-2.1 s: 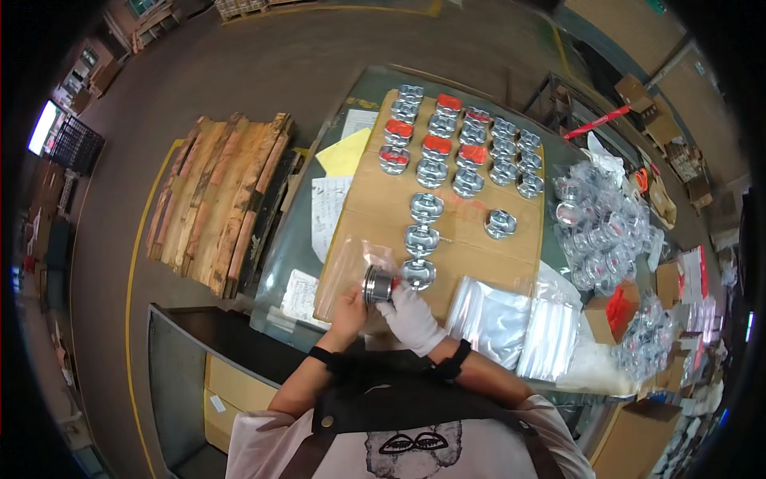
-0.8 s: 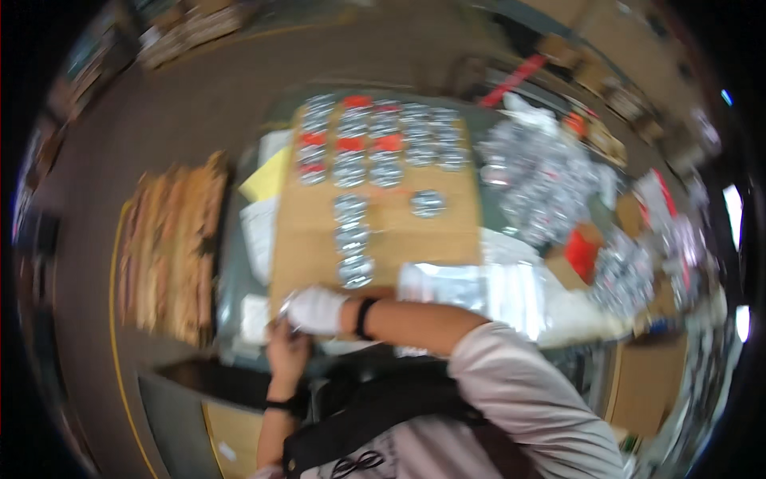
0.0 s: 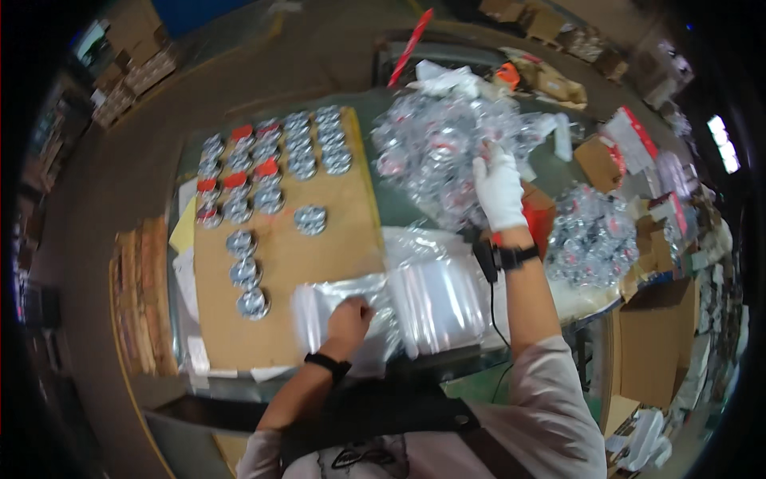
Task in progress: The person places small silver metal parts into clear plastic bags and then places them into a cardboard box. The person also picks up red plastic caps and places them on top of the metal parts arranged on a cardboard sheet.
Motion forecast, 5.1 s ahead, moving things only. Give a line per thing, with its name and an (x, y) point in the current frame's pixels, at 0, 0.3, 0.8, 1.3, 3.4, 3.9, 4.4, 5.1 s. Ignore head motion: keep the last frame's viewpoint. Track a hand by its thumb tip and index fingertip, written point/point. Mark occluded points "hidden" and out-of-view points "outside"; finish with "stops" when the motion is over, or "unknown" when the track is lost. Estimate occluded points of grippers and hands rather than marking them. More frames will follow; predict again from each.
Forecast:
silver piston: (267, 172) (267, 172) (267, 170) (253, 164) (407, 219) (406, 206) stops
silver piston: (236, 184) (236, 184) (236, 184) (236, 184) (236, 184) (236, 184) (236, 184) (222, 296)
clear plastic bag: (349, 319) (347, 314) (144, 308) (212, 300) (407, 219) (406, 206) stops
clear plastic bag: hidden hidden hidden hidden (353, 323) (356, 317) (164, 316) (236, 309)
left hand: (375, 310)/(365, 314) (347, 313)/(340, 305) (142, 339)/(144, 335) (223, 307)/(227, 309) (302, 337)/(303, 334) (351, 316)/(345, 307) (153, 345)/(157, 342) (241, 317)/(251, 319)
right hand: (476, 154)/(485, 147) (363, 314)/(366, 310) (261, 173)/(267, 168) (253, 176)/(261, 168) (405, 219)/(411, 220) (371, 307)/(374, 301) (227, 204)/(238, 209) (226, 306)/(228, 300)

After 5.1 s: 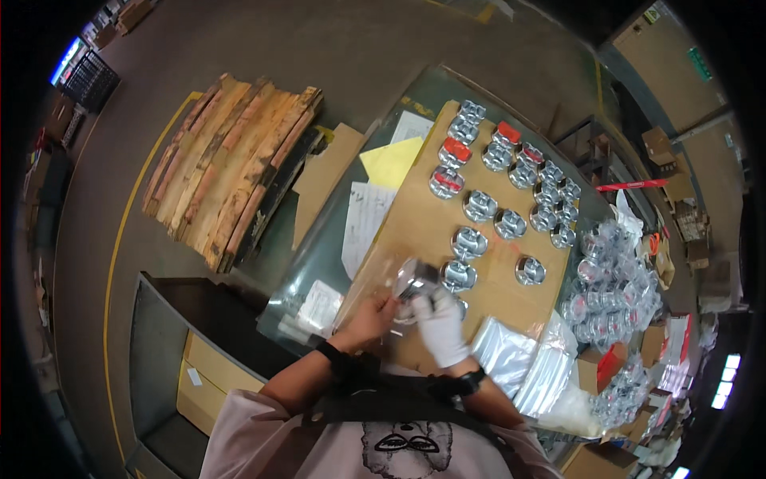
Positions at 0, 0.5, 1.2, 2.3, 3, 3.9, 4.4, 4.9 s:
silver piston: (416, 280) (385, 301) (386, 323) (584, 316) hidden hidden hidden hidden
silver piston: (446, 182) (446, 182) (446, 182) (446, 182) (446, 182) (374, 289) (391, 306) (374, 298)
clear plastic bag: (389, 285) (384, 313) (386, 318) (582, 314) hidden hidden hidden hidden
clear plastic bag: hidden hidden hidden (485, 354) (361, 277) (377, 285) (389, 302) (374, 298)
left hand: (396, 299)/(397, 304) (405, 351)/(411, 332) (377, 337)/(376, 329) (500, 353)/(493, 349) (321, 280)/(324, 281) (393, 318)/(399, 307) (377, 318)/(378, 304) (368, 326)/(364, 310)
right hand: (418, 295)/(419, 288) (390, 298)/(383, 297) (400, 347)/(390, 332) (570, 316)/(573, 311) (443, 228)/(441, 228) (378, 300)/(386, 298) (387, 312)/(396, 296) (378, 307)/(375, 304)

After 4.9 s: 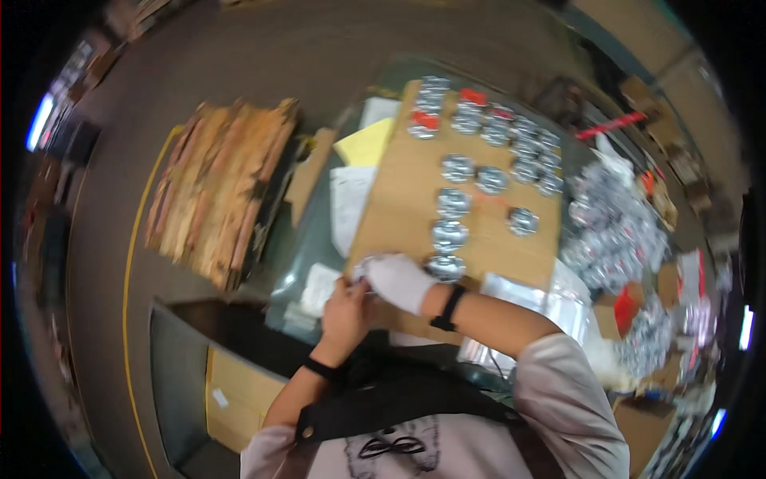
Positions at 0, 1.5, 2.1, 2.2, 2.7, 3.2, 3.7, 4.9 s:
silver piston: (424, 125) (424, 125) (393, 195) (386, 245) (382, 267) (377, 281) (362, 277) hidden
clear plastic bag: hidden (394, 243) (377, 262) (374, 254) (383, 270) (377, 279) (360, 277) hidden
left hand: (369, 303)/(362, 288) (357, 257)/(357, 252) (370, 267)/(369, 265) (378, 266)/(381, 270) (392, 285)/(396, 273) (371, 296)/(371, 289) (365, 296)/(360, 281) (517, 310)/(512, 299)
right hand: (374, 282)/(371, 280) (428, 204)/(426, 222) (388, 204)/(390, 207) (386, 257)/(393, 250) (383, 267)/(380, 268) (394, 289)/(386, 274) (371, 287)/(373, 282) (534, 308)/(530, 306)

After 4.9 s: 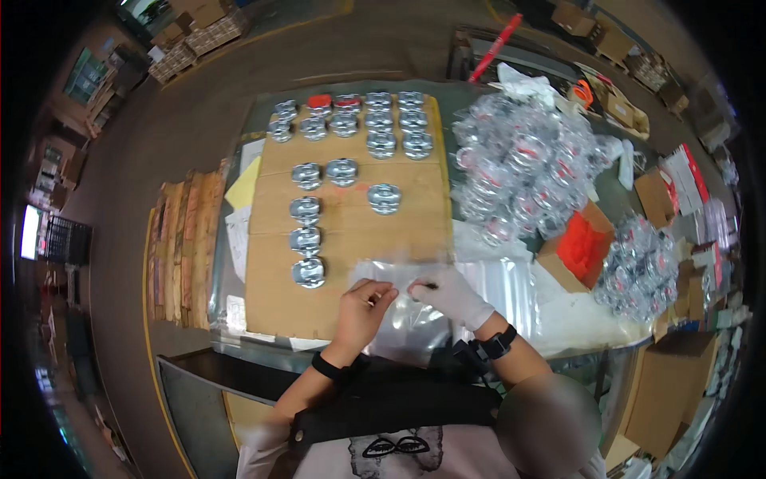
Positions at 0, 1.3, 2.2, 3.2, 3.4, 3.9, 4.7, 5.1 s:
silver piston: (318, 104) (255, 207) (274, 298) (527, 230) (518, 219) (503, 224) hidden hidden
silver piston: (347, 103) (347, 103) (347, 103) (347, 103) (347, 103) (347, 103) (364, 109) (274, 218)
clear plastic bag: (403, 305) (274, 241) (263, 300) (528, 230) (518, 219) (503, 224) hidden hidden
clear plastic bag: hidden hidden hidden (411, 298) (397, 301) (379, 293) (219, 241) (282, 271)
left hand: (396, 297)/(389, 286) (301, 273)/(306, 272) (284, 311)/(281, 307) (410, 303)/(403, 299) (421, 299)/(409, 299) (369, 295)/(365, 277) (221, 266)/(223, 262) (294, 293)/(298, 291)
right hand: (412, 292)/(414, 290) (268, 206)/(277, 208) (285, 303)/(283, 289) (503, 227)/(507, 224) (497, 223)/(504, 218) (356, 280)/(367, 284) (364, 112)/(370, 109) (272, 230)/(287, 210)

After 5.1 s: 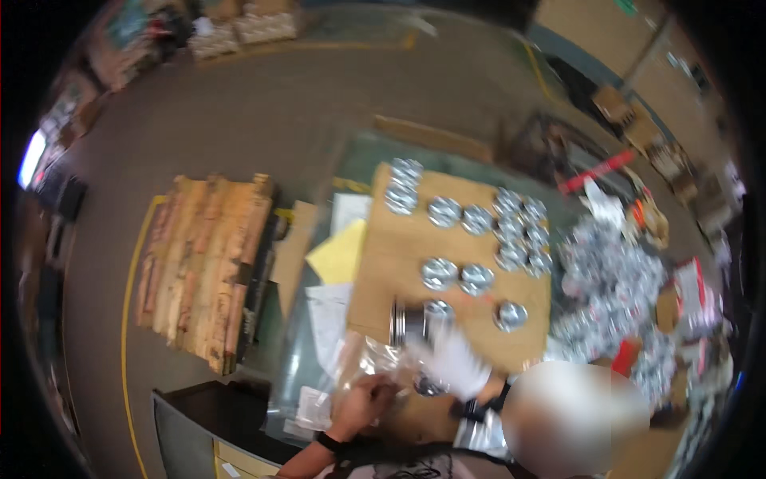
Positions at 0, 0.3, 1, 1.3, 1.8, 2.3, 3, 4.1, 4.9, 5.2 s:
silver piston: (410, 325) (382, 393) (391, 427) (372, 415) (351, 406) (595, 339) hidden hidden hidden hidden
clear plastic bag: (373, 363) (372, 374) (388, 427) (372, 415) (353, 409) (596, 341) hidden hidden hidden hidden
bunch of red plastic pieces: hidden hidden hidden hidden hidden hidden hidden (606, 350) (610, 352) (623, 353)
left hand: (389, 390)/(389, 386) (372, 393)/(372, 381) (382, 435)/(379, 422) (375, 425)/(371, 418) (349, 417)/(347, 405) (474, 438)/(474, 426) (523, 435)/(518, 425) (515, 441)/(509, 433) (514, 443)/(509, 434) (529, 429)/(524, 420)
right hand: (412, 342)/(425, 318) (380, 402)/(384, 390) (395, 427)/(395, 419) (390, 433)/(385, 421) (362, 414)/(366, 408) (593, 335)/(595, 334) (602, 342)/(613, 336) (592, 364)/(597, 346) (600, 362)/(613, 342) (624, 355)/(637, 342)

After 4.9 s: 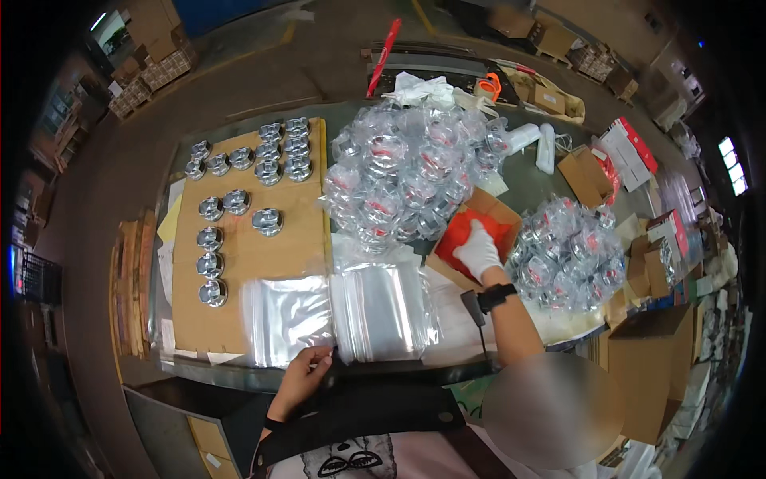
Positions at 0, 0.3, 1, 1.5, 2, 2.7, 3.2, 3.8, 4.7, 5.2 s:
bunch of red plastic pieces: (474, 232) (500, 229) (344, 285) (245, 329) (183, 349) (188, 318) (179, 296) (183, 276) (176, 249) (186, 243)
red plastic piece: hidden hidden hidden (277, 277) (222, 290) (209, 289) stops
red plastic piece: hidden hidden hidden hidden hidden (209, 308) (206, 261) (200, 256) (200, 256) hidden
red plastic piece: hidden hidden hidden hidden hidden hidden hidden (199, 269) (206, 233) (206, 233)
left hand: (328, 359)/(327, 350) (320, 337)/(321, 328) (351, 287)/(354, 269) (242, 326)/(250, 313) (184, 348)/(189, 335) (187, 314)/(199, 305) (178, 293)/(189, 283) (189, 273)/(194, 268) (181, 243)/(187, 241) (191, 240)/(196, 236)
right hand: (458, 248)/(476, 219) (498, 230)/(521, 210) (355, 299)/(359, 274) (276, 278)/(273, 267) (222, 282)/(217, 274) (215, 310)/(221, 303) (211, 261)/(208, 248) (201, 271)/(199, 259) (214, 204)/(214, 200) (198, 244)/(206, 236)

